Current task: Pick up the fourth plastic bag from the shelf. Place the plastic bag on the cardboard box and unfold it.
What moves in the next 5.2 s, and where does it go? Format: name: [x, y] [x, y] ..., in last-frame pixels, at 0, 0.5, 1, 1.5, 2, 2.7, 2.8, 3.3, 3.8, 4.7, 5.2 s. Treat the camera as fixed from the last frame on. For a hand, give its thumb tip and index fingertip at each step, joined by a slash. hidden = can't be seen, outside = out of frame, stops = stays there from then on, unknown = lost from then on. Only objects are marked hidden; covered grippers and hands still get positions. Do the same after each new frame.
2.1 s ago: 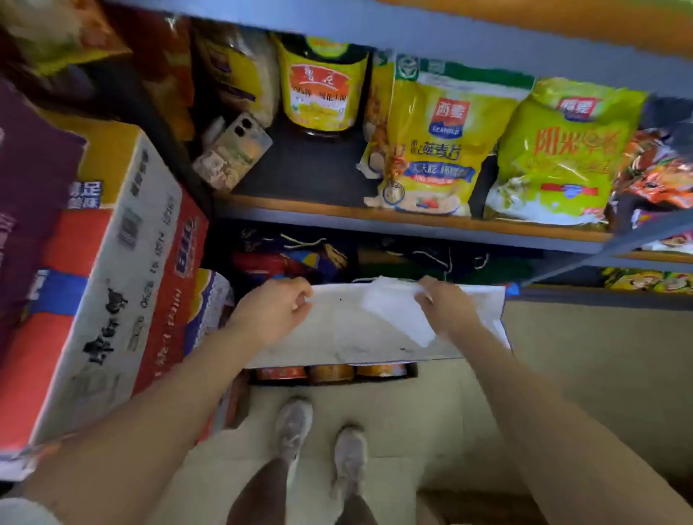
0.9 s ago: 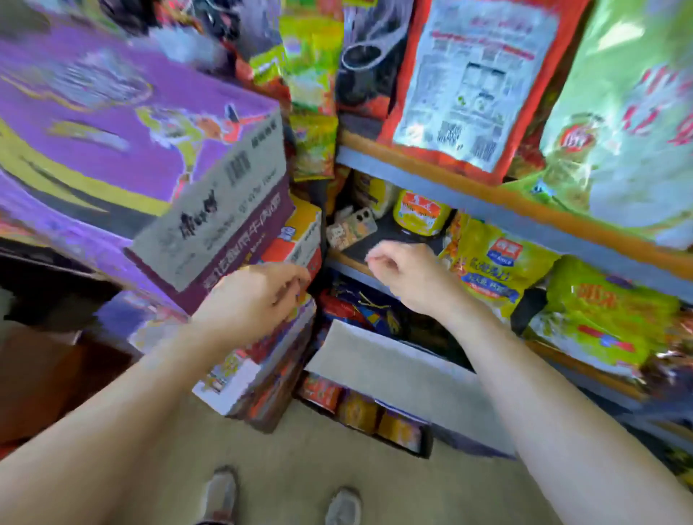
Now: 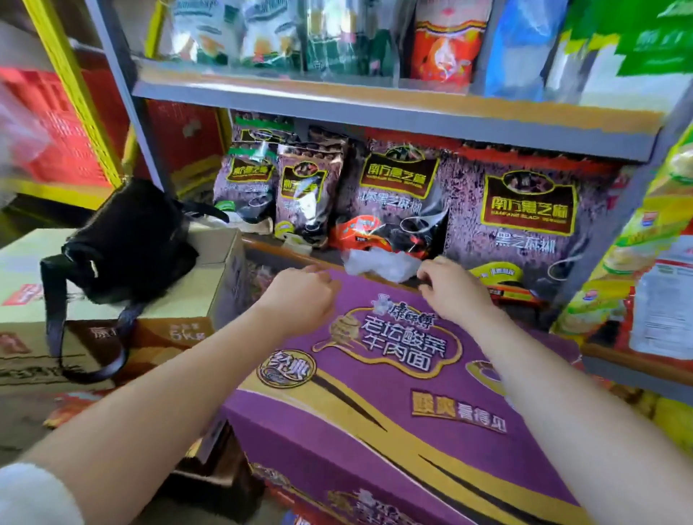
translucent white plastic bag with handles: [381, 264] [376, 263] [383, 239] [410, 332] [432, 361] [501, 468] [495, 473] [457, 428] [520, 423] outside [456, 452]
left hand: [334, 293]/[330, 282] [321, 269]/[319, 267] [366, 247]/[376, 209] [374, 298]/[384, 283] [430, 321]/[427, 322] [408, 403]/[366, 435] [434, 382]/[398, 393] [410, 325]/[423, 348] [544, 524]/[515, 404] [651, 503]/[630, 421] [436, 345]/[431, 353]
right hand: [423, 280]/[421, 274] [404, 269]/[411, 262] [398, 224]/[389, 223] [466, 289]/[457, 309] [448, 349]/[481, 295] [582, 417]/[637, 468] [579, 415]/[621, 460] [618, 471]/[602, 393] [642, 363]/[645, 390] [588, 403]/[621, 435] outside/[504, 418]

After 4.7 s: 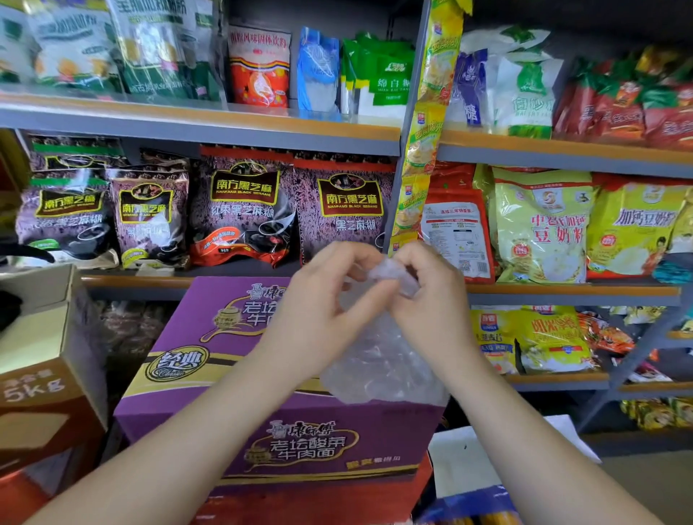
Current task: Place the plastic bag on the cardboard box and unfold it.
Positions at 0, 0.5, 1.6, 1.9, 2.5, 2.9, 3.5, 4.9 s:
translucent white plastic bag with handles: [381, 352] [330, 350] [322, 340] [330, 348] [365, 337] [369, 311] [375, 435] [308, 429]
left hand: [392, 287]/[387, 266] [299, 281]/[297, 286] [262, 330]/[265, 316] [254, 327]/[262, 328] [268, 309]/[265, 313] [279, 280]/[281, 299] [269, 342]/[278, 363] [267, 319]/[275, 280]
right hand: [378, 274]/[394, 283] [336, 420]/[358, 326] [350, 364]/[353, 330] [369, 358]/[400, 294] [455, 299]/[446, 314] [511, 269]/[494, 231] [478, 343]/[480, 345] [361, 351]/[363, 361]

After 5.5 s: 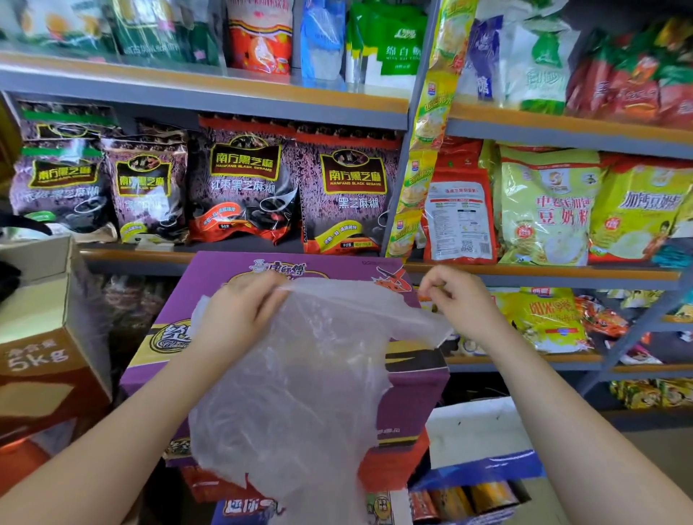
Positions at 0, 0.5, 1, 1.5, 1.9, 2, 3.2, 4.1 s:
translucent white plastic bag with handles: [298, 390] [279, 385] [312, 334] [310, 292] [303, 270] [302, 264] [316, 277] [297, 278]
left hand: [289, 290]/[288, 286] [289, 290]/[262, 315] [291, 262]/[287, 270] [259, 227]/[241, 238] [271, 221]/[276, 225] [293, 287]/[288, 272] [276, 298]/[304, 282] [248, 312]/[267, 293]
right hand: [428, 290]/[420, 292] [391, 299]/[419, 305] [309, 258]/[305, 239] [343, 223]/[347, 230] [325, 283]/[307, 240] [329, 280]/[327, 240] [422, 316]/[409, 308] [356, 325]/[331, 311]

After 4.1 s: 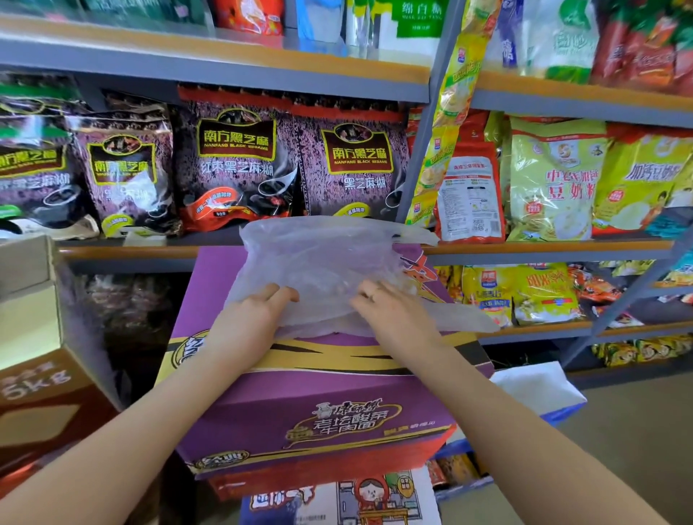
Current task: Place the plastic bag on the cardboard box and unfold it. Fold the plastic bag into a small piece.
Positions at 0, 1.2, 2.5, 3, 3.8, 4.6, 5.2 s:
translucent white plastic bag with handles: [323, 276] [333, 292] [317, 300] [315, 307] [286, 321] [290, 326] [285, 347]
left hand: [272, 315]/[290, 293] [319, 342]/[303, 285] [254, 262]/[233, 256] [259, 256]/[249, 271] [218, 275]/[213, 292] [257, 231]/[253, 232] [262, 247]/[246, 242]
right hand: [390, 322]/[362, 310] [430, 325]/[446, 294] [291, 235]/[282, 239] [251, 225]/[247, 230] [226, 228]/[234, 234] [291, 227]/[293, 230] [354, 248]/[359, 254]

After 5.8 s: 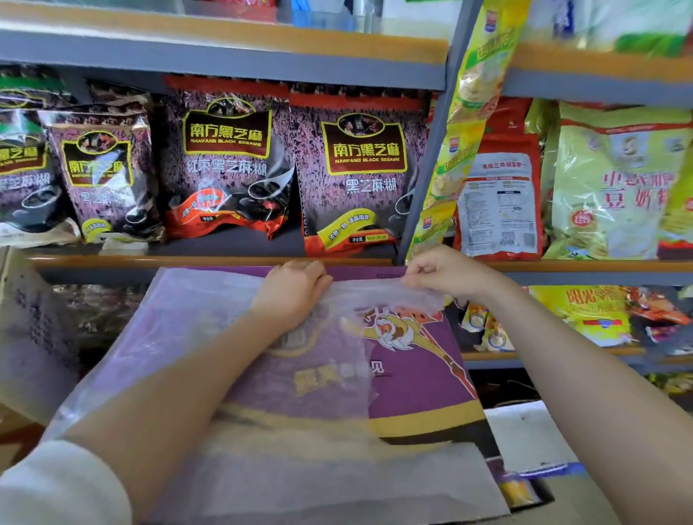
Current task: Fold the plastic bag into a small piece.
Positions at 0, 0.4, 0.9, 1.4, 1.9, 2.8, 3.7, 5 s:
translucent white plastic bag with handles: [265, 395] [264, 394] [262, 395] [277, 397] [254, 400] [286, 356] [292, 397] [286, 357]
left hand: [329, 270]/[318, 273] [328, 267]/[313, 275] [320, 306]/[303, 242] [275, 296]/[273, 265] [253, 293]/[227, 272] [224, 375]/[236, 284] outside/[218, 466] [243, 365]/[235, 353]
right hand: [399, 280]/[409, 291] [413, 275]/[422, 281] [377, 247]/[388, 239] [350, 309]/[366, 279] [332, 316]/[360, 307] [342, 306]/[358, 274] [325, 506]/[328, 382] [296, 307]/[303, 309]

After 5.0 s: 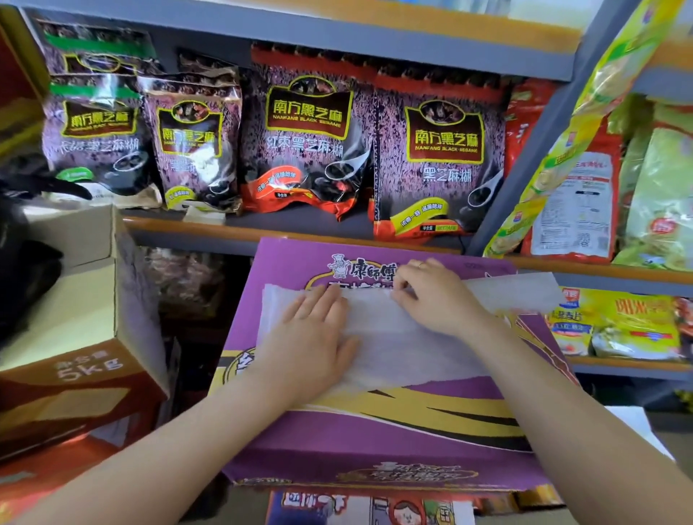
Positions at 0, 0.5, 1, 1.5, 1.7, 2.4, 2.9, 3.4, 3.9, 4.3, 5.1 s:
translucent white plastic bag with handles: [384, 333] [380, 335] [374, 336] [399, 333] [413, 334] [407, 341] [452, 372] [487, 398] [402, 333] [390, 333] [403, 333]
left hand: [353, 336]/[333, 325] [374, 373]/[348, 285] [380, 377]/[327, 278] [396, 380]/[329, 278] [449, 368]/[382, 267] [426, 380]/[379, 308] [458, 464]/[461, 395] [446, 419]/[452, 431] [382, 369]/[370, 412] [391, 389]/[396, 331] [421, 352]/[383, 316]
right hand: [393, 287]/[397, 289] [416, 285]/[423, 271] [390, 293]/[384, 260] [495, 284]/[496, 261] [426, 287]/[422, 250] [436, 312]/[467, 301] [498, 354]/[485, 348] [505, 357]/[512, 374] [436, 304]/[431, 317] [422, 304]/[432, 327] [441, 315]/[440, 333]

